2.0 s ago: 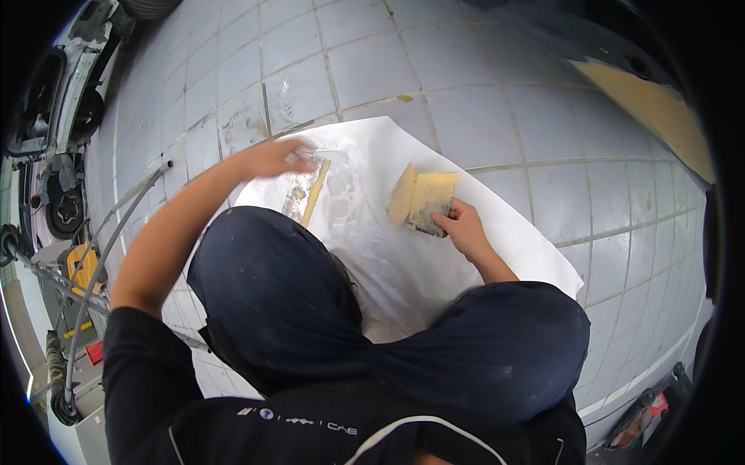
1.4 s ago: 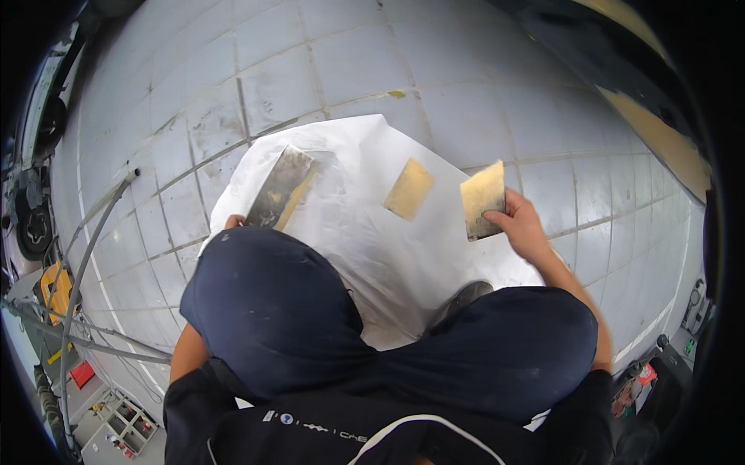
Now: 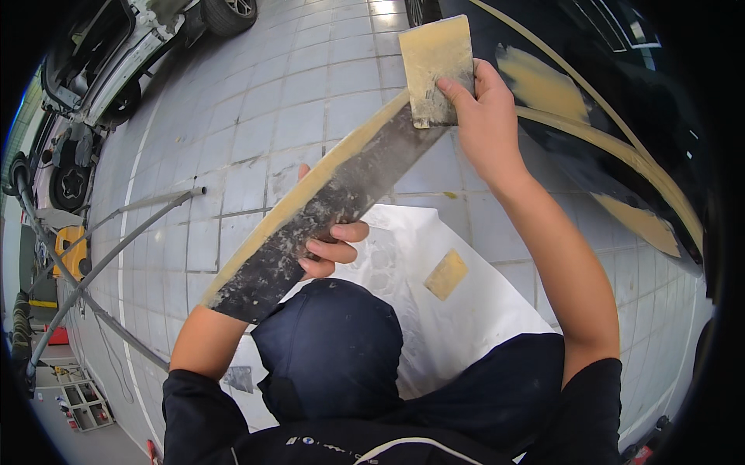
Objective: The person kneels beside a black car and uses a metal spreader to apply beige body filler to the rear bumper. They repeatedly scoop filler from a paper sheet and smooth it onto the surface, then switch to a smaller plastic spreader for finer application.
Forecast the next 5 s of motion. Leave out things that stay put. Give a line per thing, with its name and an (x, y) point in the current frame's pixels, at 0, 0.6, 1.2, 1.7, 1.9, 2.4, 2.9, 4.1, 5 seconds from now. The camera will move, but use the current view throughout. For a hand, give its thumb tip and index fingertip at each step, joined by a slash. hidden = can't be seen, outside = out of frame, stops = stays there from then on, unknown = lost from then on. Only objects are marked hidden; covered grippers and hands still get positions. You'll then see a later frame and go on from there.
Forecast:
long metal spreader blade: (320, 207) (326, 167) (412, 228) (411, 244) (403, 251) (406, 246) (417, 261) (410, 238) (383, 247)
small filler-coated spreader with dark base: (438, 72) (435, 27) (397, 144) (404, 135) (390, 168) (384, 170) (377, 126) (400, 103) (414, 198)
left hand: (303, 168)/(354, 196) (233, 85)/(387, 97) (418, 190)/(437, 166) (403, 160)/(441, 161) (394, 166)/(428, 162) (420, 166)/(401, 106) (431, 205)/(423, 135) (417, 186)/(414, 125) (354, 122)/(363, 129)
right hand: (425, 83)/(434, 74) (466, 75)/(469, 47) (431, 163)/(414, 128) (435, 154)/(416, 127) (427, 180)/(400, 157) (418, 174)/(395, 154) (419, 152)/(399, 130) (426, 118)/(419, 99) (416, 191)/(389, 181)

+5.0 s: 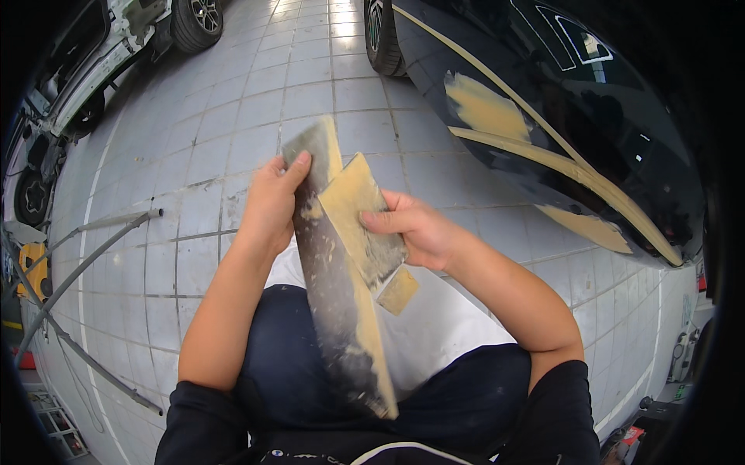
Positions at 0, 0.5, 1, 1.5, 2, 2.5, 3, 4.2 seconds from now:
long metal spreader blade: (334, 267) (320, 198) (328, 201) (338, 202) (322, 179) (339, 186) (315, 181) (306, 189)
small filler-coated spreader with dark base: (362, 221) (369, 189) (368, 136) (377, 193) (377, 200) (431, 54) (341, 198) (316, 217)
left hand: (306, 149)/(315, 155) (306, 104)/(297, 94) (320, 106)/(316, 94) (335, 105)/(334, 78) (307, 88)/(290, 57) (331, 100)/(312, 63) (296, 88)/(281, 67) (291, 94)/(293, 87)
right hand: (363, 214)/(338, 205) (396, 196)/(388, 191) (397, 141)/(387, 134) (401, 159)/(394, 166) (404, 185)/(400, 183) (444, 80)/(469, 52) (379, 181)/(368, 160) (347, 221)/(341, 199)

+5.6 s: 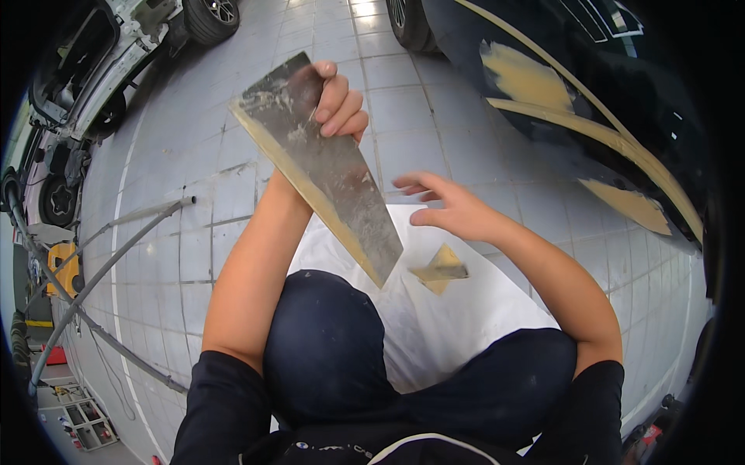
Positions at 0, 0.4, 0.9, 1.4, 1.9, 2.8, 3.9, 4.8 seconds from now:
long metal spreader blade: (324, 172) (432, 151) (465, 187) (514, 157) (583, 294) (623, 255) (639, 247) (641, 221)
small filler-coated spreader with dark base: (439, 272) (466, 310) stops
left hand: (305, 78)/(332, 66) (387, 130)/(398, 137) (334, 81)/(340, 86) (492, 207)/(489, 219) (552, 293)/(576, 245) (598, 254)/(617, 252) (600, 227)/(630, 228) (612, 198)/(635, 209)
right hand: (410, 223)/(399, 195) (438, 140)/(440, 133) (496, 226)/(509, 222) (548, 246)/(566, 246) (591, 308)/(594, 308) (617, 257)/(625, 249) (631, 250)/(635, 249) (636, 223)/(639, 227)

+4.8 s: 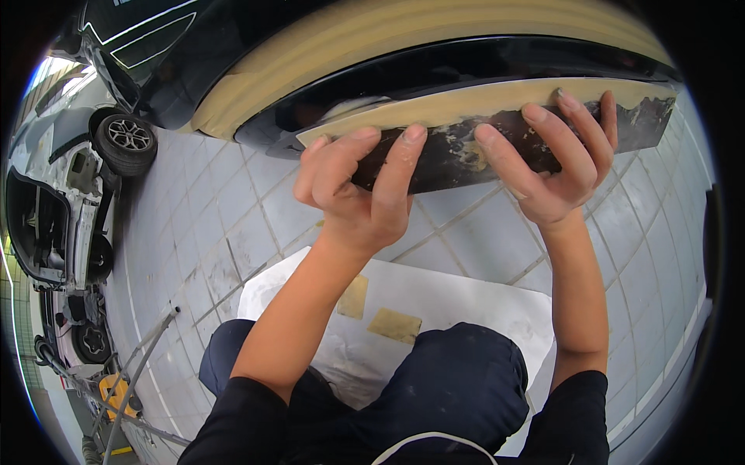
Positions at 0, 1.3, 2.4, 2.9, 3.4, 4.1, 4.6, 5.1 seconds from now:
long metal spreader blade: (477, 134) (489, 159) (476, 147) (498, 144) (482, 151) (487, 149) (482, 151) (494, 157)
left hand: (396, 147)/(417, 137) (409, 166)/(429, 163) (434, 154)/(413, 156) (401, 172)/(420, 166) (409, 158)/(393, 154) (402, 173)/(423, 173) (415, 153)/(393, 161) (387, 181)/(415, 175)
right hand: (484, 141)/(471, 149) (467, 164)/(461, 172) (474, 146)/(461, 161) (470, 167)/(455, 170) (453, 149)/(446, 163) (458, 156)/(443, 168) (450, 152)/(446, 167) (465, 172)/(451, 183)

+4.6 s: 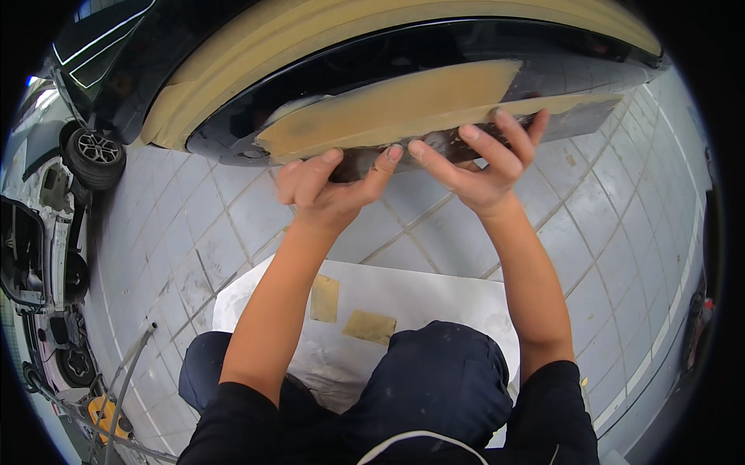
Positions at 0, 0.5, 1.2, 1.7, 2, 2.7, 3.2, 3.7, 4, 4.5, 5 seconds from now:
long metal spreader blade: (448, 139) (485, 170) (437, 143) (430, 256) (276, 317) (179, 313) (184, 312) (154, 296) (142, 297) (127, 302) (222, 314)
small filler-coated spreader with dark base: (369, 327) (369, 327) (369, 327) (369, 327) (369, 327) (372, 322) (374, 320) (258, 245) (248, 284) (218, 279) (320, 262)
left hand: (379, 147)/(354, 155) (349, 177)/(377, 168) (361, 146)/(316, 154) (371, 245)/(376, 229) (291, 293)/(289, 277) (235, 307)/(237, 294) (236, 305)/(238, 289) (186, 288)/(189, 281) (183, 289)/(183, 276) (237, 311)/(237, 300) (273, 323)/(261, 305)
right hand: (414, 143)/(411, 158) (431, 162)/(415, 173) (412, 140)/(399, 153) (415, 238)/(405, 223) (384, 269)/(380, 260) (399, 332)/(399, 308) (397, 339)/(395, 309) (270, 269)/(298, 236) (273, 277)/(275, 265) (234, 273)/(246, 270) (343, 264)/(342, 259)

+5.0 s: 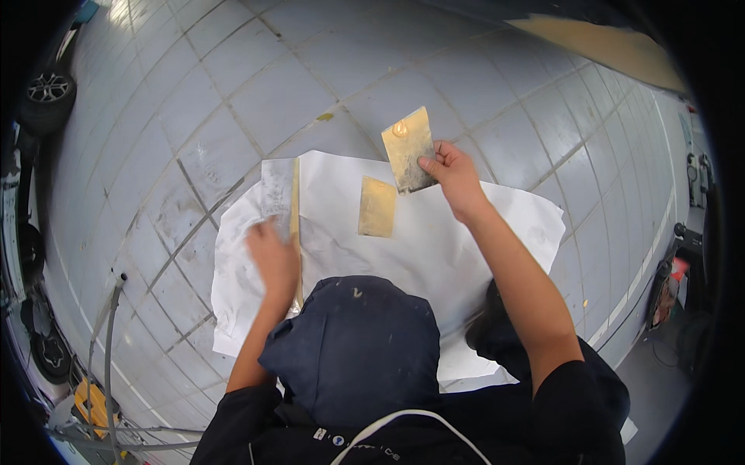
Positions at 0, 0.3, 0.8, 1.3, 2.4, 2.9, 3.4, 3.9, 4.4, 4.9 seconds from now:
long metal spreader blade: (281, 227) (354, 242) stops
small filler-coated spreader with dark base: (410, 150) (455, 159) (549, 140) (589, 122) (539, 88) (645, 76) (546, 56) (541, 121) (643, 74) (655, 128)
small beige spreader: (377, 207) (378, 201) (478, 150) (477, 130) (467, 115) (509, 121) (464, 96) (495, 118) (500, 139) (491, 114)
left hand: (297, 241)/(281, 218) (385, 222)/(355, 202) (445, 152)/(449, 136) (429, 136)/(430, 112) (417, 122)/(418, 98) (444, 120)/(446, 97) (410, 102)/(409, 78) (433, 116)/(435, 90) (407, 139)/(398, 77) (418, 113)/(401, 24)
right hand: (419, 158)/(414, 153) (455, 171)/(455, 163) (533, 166)/(536, 150) (545, 143)/(569, 116) (499, 111)/(509, 84) (565, 56)/(586, 45) (489, 54)/(498, 38) (516, 153)/(516, 111) (580, 110)/(625, 66) (612, 113)/(630, 105)

